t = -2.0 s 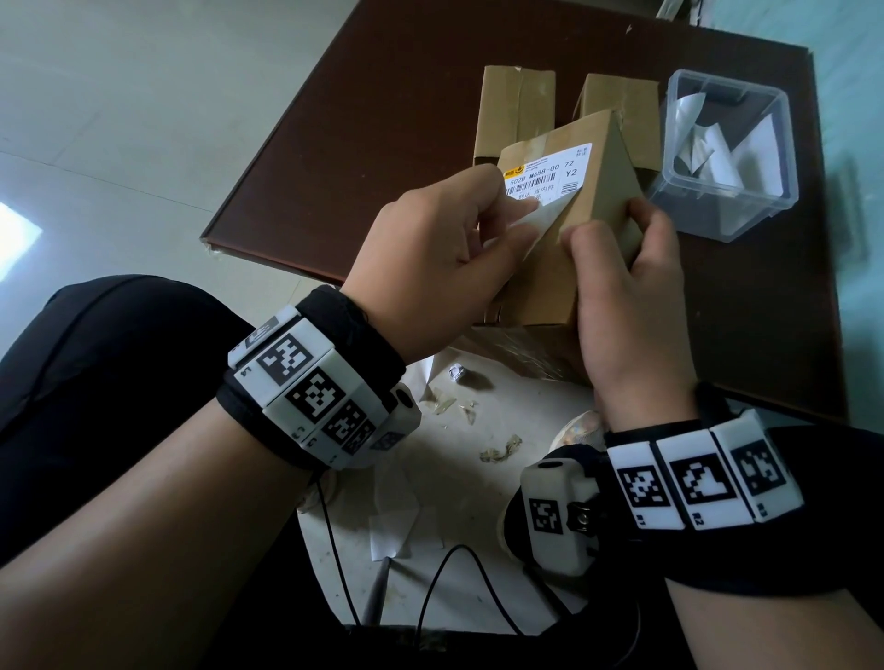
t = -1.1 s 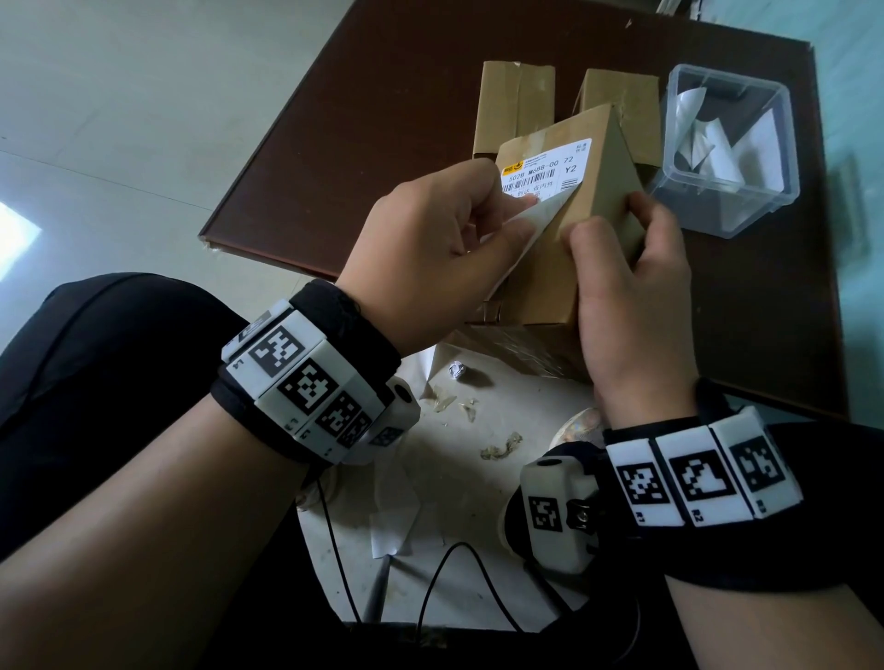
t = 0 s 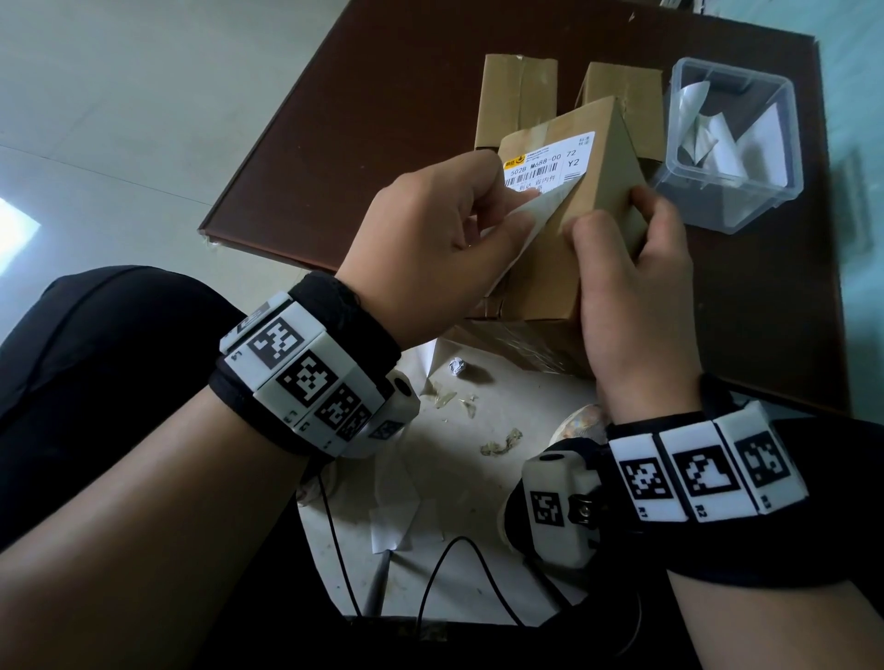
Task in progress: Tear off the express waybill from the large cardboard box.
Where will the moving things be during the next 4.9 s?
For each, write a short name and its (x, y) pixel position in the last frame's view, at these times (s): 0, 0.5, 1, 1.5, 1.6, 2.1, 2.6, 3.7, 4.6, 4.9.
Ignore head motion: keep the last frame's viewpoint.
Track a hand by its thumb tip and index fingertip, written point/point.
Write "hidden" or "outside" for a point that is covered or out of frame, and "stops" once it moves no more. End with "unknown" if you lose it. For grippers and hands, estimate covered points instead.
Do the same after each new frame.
left hand: (521, 216)/(481, 237) (527, 218)/(482, 241) (518, 210)/(482, 257) (518, 204)/(479, 249) (517, 206)/(475, 250) (518, 202)/(475, 250) (517, 206)/(479, 250) (515, 202)/(509, 235) (511, 203)/(499, 237) (509, 204)/(501, 237)

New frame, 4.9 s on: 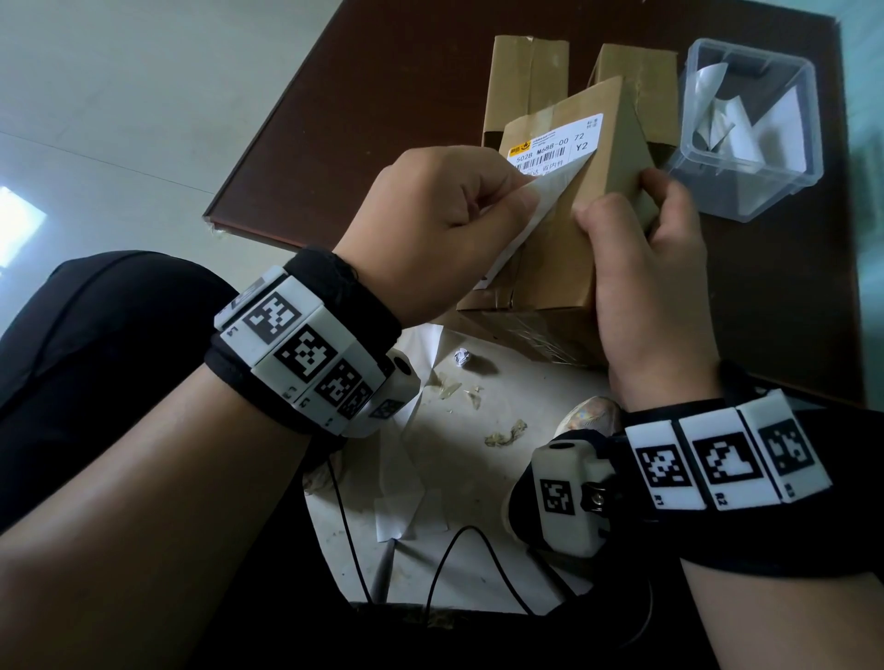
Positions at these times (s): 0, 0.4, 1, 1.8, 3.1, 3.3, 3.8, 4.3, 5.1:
left hand: (521, 187)/(511, 222) (520, 186)/(507, 221) (522, 184)/(512, 226) (522, 188)/(505, 226) (525, 186)/(521, 223) (525, 185)/(520, 224) (522, 185)/(506, 230) (524, 186)/(505, 229) (542, 182)/(529, 222)
right hand: (596, 194)/(638, 154) (593, 196)/(634, 154) (594, 194)/(637, 156) (593, 193)/(639, 165) (608, 186)/(648, 162) (607, 185)/(642, 163) (610, 187)/(650, 167) (610, 187)/(644, 163) (611, 181)/(618, 162)

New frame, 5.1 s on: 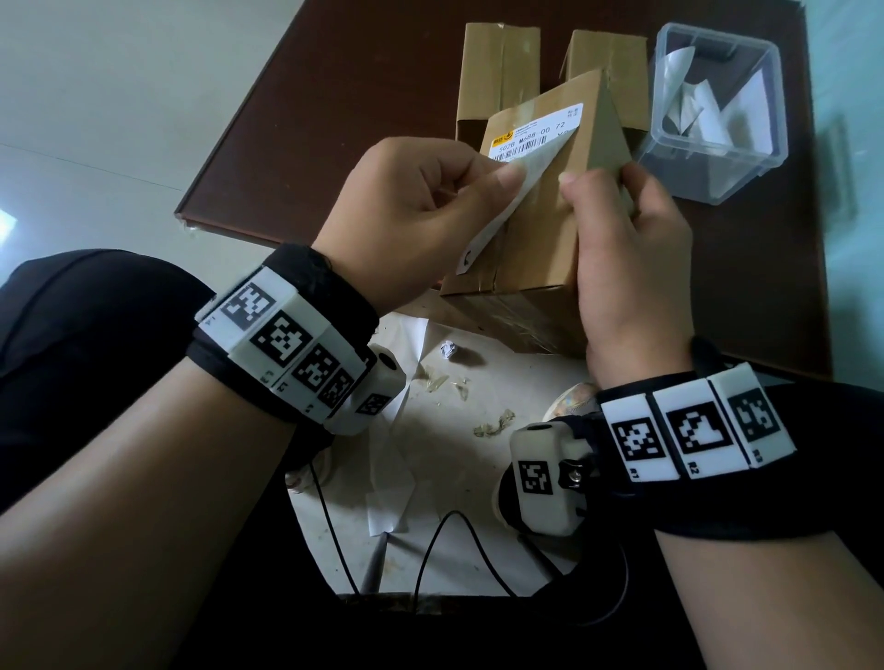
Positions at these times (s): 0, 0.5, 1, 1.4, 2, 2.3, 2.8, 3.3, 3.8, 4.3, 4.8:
large cardboard box: (546, 207) (549, 208) (563, 208) (559, 206) (501, 185) (481, 154) (480, 190) (456, 180) (457, 201) (466, 201) (466, 201)
white express waybill: (525, 159) (530, 161) (542, 154) (530, 147) (438, 89) (439, 69) (447, 104) (430, 116) (440, 123) (457, 127) (457, 128)
left hand: (509, 167)/(500, 208) (530, 190)/(505, 208) (528, 231)/(521, 199) (505, 224)/(486, 222) (425, 85)/(414, 129) (450, 90)/(418, 144) (473, 126)/(445, 170) (486, 138)/(435, 212) (477, 139)/(440, 205) (479, 135)/(447, 202) (473, 131)/(437, 206)
right hand: (577, 165)/(586, 146) (584, 168)/(574, 158) (635, 183)/(602, 213) (642, 164)/(616, 196) (569, 110)/(637, 117) (575, 127)/(628, 114) (551, 148)/(552, 148) (534, 156)/(535, 171) (553, 152)/(532, 188) (560, 146)/(535, 189) (560, 145)/(535, 175)

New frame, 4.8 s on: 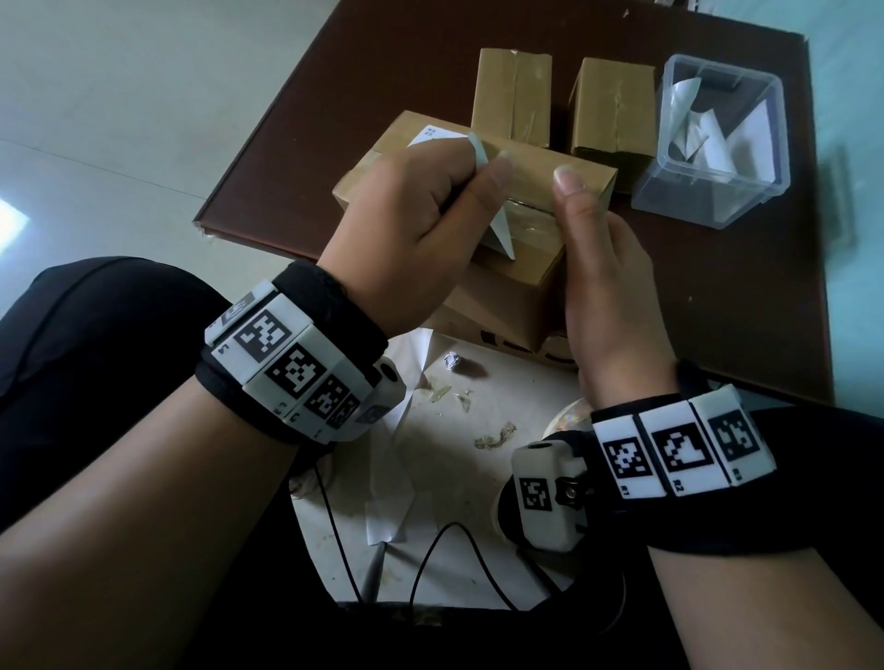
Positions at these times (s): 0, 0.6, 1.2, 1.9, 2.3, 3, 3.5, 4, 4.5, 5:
left hand: (490, 157)/(453, 226) (490, 156)/(452, 225) (488, 158)/(458, 227) (490, 163)/(454, 231) (491, 165)/(461, 233) (490, 162)/(462, 230) (495, 163)/(467, 219) (496, 161)/(469, 217) (495, 159)/(459, 213) (492, 157)/(460, 213)
right hand: (573, 173)/(546, 198) (576, 176)/(546, 204) (571, 176)/(545, 198) (541, 201)/(558, 195) stops

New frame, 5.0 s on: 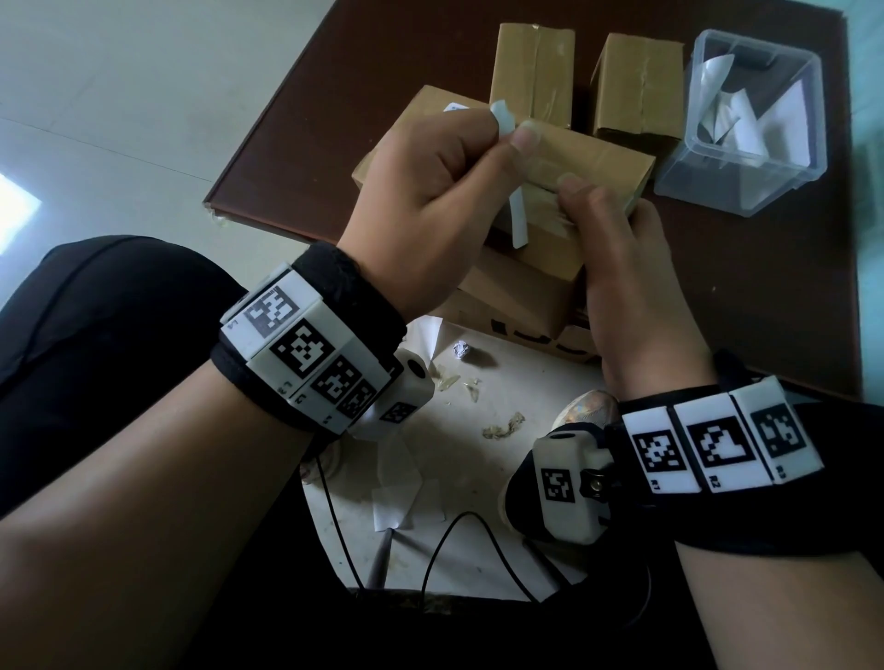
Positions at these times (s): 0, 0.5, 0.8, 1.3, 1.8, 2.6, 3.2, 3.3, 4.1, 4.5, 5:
left hand: (518, 132)/(484, 191) (516, 133)/(481, 197) (516, 131)/(486, 195) (512, 132)/(485, 201) (508, 132)/(489, 195) (505, 134)/(479, 207) (505, 135)/(476, 205) (505, 135)/(473, 207) (505, 133)/(478, 205) (504, 130)/(488, 197) (497, 135)/(480, 201)

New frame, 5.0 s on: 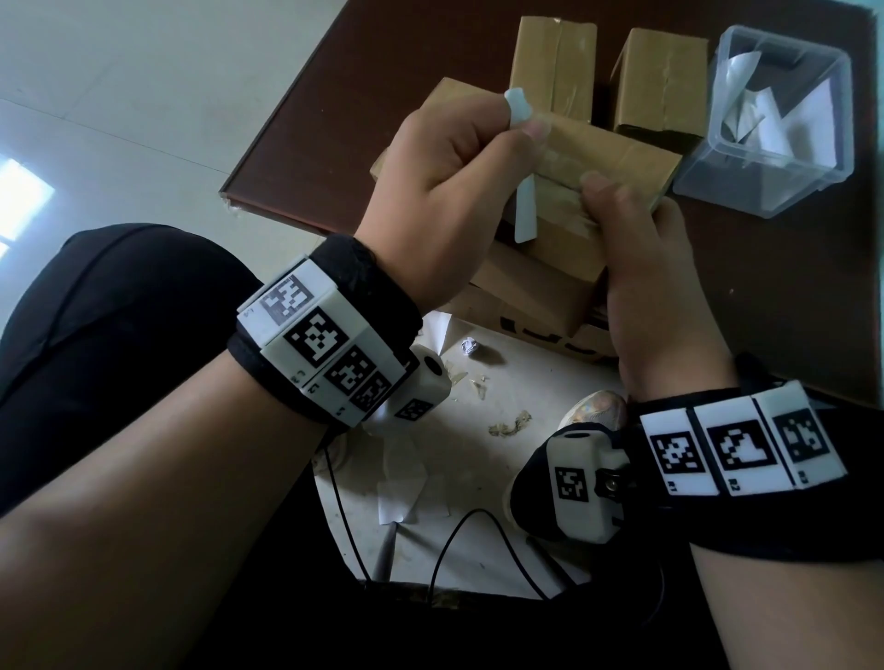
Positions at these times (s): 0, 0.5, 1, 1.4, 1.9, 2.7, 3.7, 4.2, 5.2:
large cardboard box: (525, 193) (525, 193) (524, 193) (525, 192) (524, 192) (525, 191) (525, 190) (525, 189) (532, 249)
white express waybill: (519, 112) (519, 111) (516, 109) (513, 107) (513, 107) (511, 107) (509, 105) (512, 106) (577, 193)
left hand: (524, 128)/(505, 195) (522, 129)/(500, 185) (518, 124)/(503, 192) (517, 122)/(503, 186) (518, 120)/(498, 192) (518, 120)/(497, 192) (516, 126)/(495, 178) (518, 127)/(501, 178) (580, 201)/(530, 260)
right hand: (597, 176)/(593, 181) (596, 174)/(596, 180) (598, 174)/(595, 180) (598, 174)/(596, 178) (595, 175)/(596, 179) (599, 173)/(595, 179) (596, 173)/(598, 177) (596, 175)/(595, 180) (610, 183)/(612, 138)

